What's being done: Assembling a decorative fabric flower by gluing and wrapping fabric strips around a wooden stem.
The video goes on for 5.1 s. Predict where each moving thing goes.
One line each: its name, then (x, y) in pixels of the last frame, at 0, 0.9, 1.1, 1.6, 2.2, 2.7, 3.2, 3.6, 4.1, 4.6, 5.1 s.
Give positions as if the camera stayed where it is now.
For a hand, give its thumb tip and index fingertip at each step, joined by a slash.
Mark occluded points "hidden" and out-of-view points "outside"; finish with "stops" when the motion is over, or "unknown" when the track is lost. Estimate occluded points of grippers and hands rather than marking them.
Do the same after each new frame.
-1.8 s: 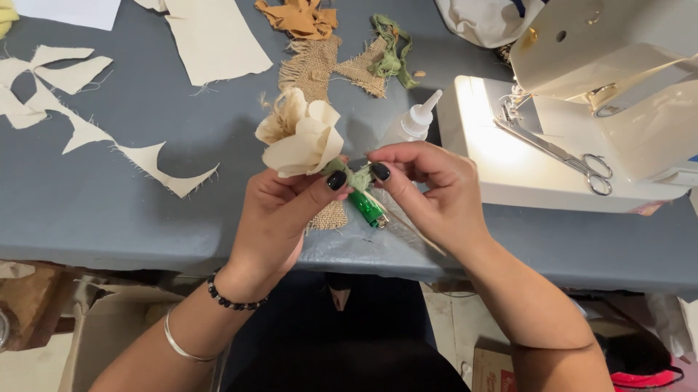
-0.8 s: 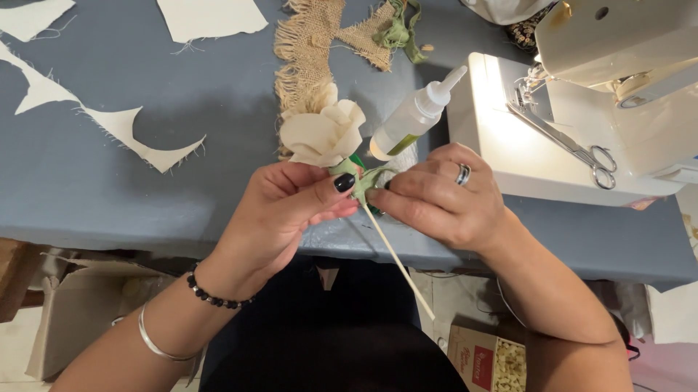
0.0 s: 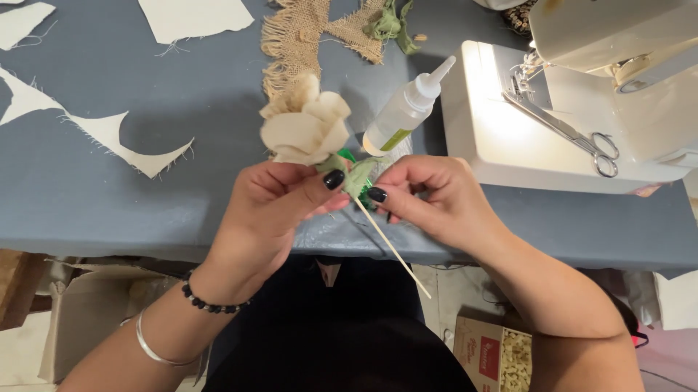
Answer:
cream fabric flower on wooden stem: (313, 137) (323, 149) (324, 146) (307, 143) (302, 152) (298, 151) (297, 150) (292, 151) (292, 150) (295, 154) (298, 159)
metal scissors: (569, 132) (569, 132) (569, 132) (569, 132) (578, 160) (541, 235) (397, 283) (394, 274) (389, 269) (391, 266) (398, 254)
left hand: (336, 183)/(342, 173) (343, 193)/(349, 184) (342, 193)/(352, 182) (319, 192)/(321, 191) (318, 195)/(326, 186) (316, 196)/(327, 181) (320, 193)/(322, 193) (317, 194)/(324, 180) (316, 192)/(325, 185) (320, 195)/(330, 190) (323, 202)/(334, 198)
right hand: (379, 194)/(378, 201) (430, 210)/(424, 210) (456, 227)/(452, 224) (617, 154)/(611, 135) (608, 192)/(601, 145) (546, 268)/(527, 231) (410, 370)/(425, 315) (399, 358)/(418, 310) (396, 353)/(415, 307) (397, 345)/(414, 288) (406, 326)/(419, 264)

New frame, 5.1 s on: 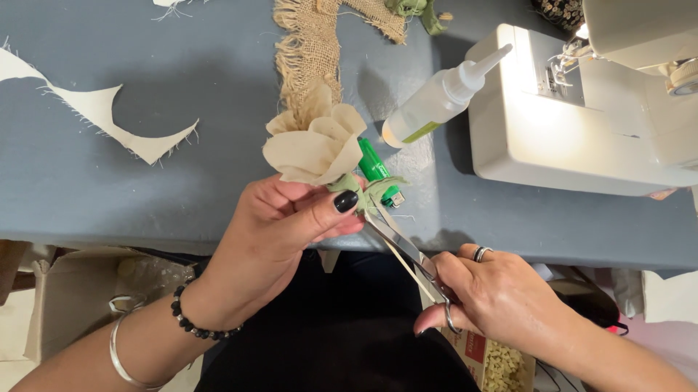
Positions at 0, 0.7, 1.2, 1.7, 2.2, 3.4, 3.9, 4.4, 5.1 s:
cream fabric flower on wooden stem: (321, 155) (319, 152) (322, 154) (325, 153) (326, 151) (334, 152) (331, 153) (305, 151) (323, 169)
metal scissors: (414, 255) (440, 262) (478, 199) (441, 276) (438, 268) (438, 259) (442, 255) (484, 203) (422, 200)
left hand: (348, 205)/(358, 200) (344, 196)/(359, 184) (346, 204)/(355, 181) (350, 203)/(361, 184) (352, 203)/(363, 186) (359, 205)/(371, 188) (360, 203)/(372, 187) (332, 204)/(342, 179) (348, 210)/(359, 195)
right hand: (418, 329)/(434, 264) (432, 325)/(462, 289) (469, 300)/(462, 278) (462, 367)/(448, 286) (447, 354)/(463, 286) (443, 339)/(461, 275) (444, 321)/(468, 276) (498, 255)/(503, 219) (386, 201)/(387, 201)

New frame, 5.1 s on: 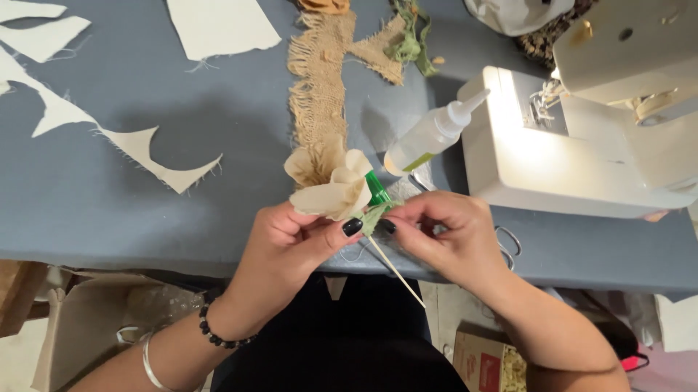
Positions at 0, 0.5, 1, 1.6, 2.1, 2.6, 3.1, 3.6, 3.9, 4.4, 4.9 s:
cream fabric flower on wooden stem: (335, 195) (310, 164) (306, 164) (298, 157) (286, 152) (287, 151) (288, 146) (291, 150) (288, 150) stops
clear silicone glue bottle: (428, 138) (428, 138) (524, 107) (654, 87) (443, 132) (524, 65) outside outside (461, 93) (466, 119) (369, 137)
left hand: (358, 231)/(367, 218) (332, 209)/(342, 186) (329, 208)/(340, 180) (323, 202)/(332, 184) (315, 195)/(314, 197) (315, 195)/(317, 193) (319, 193)/(325, 185) (319, 196)/(324, 194) (316, 194)/(324, 181) (315, 192)/(326, 179) (313, 191)/(320, 186)
right hand: (391, 223)/(392, 224) (442, 187)/(485, 116) (505, 160)/(535, 93) outside unknown

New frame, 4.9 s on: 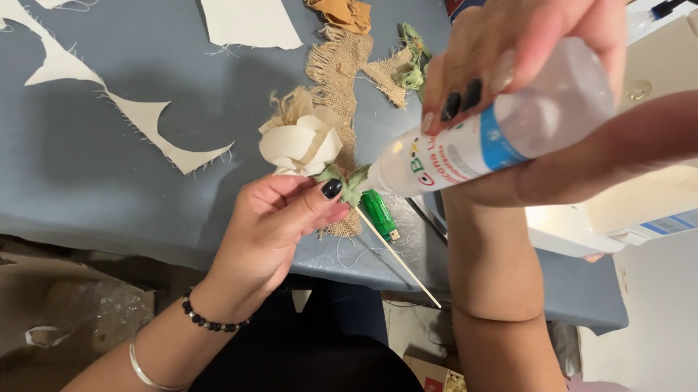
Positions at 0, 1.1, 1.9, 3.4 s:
clear silicone glue bottle: (480, 139) (478, 119) (681, 60) (457, 117)
right hand: (632, 140)/(517, 81) (559, 98)/(566, 42) outside (599, 147)/(447, 73)

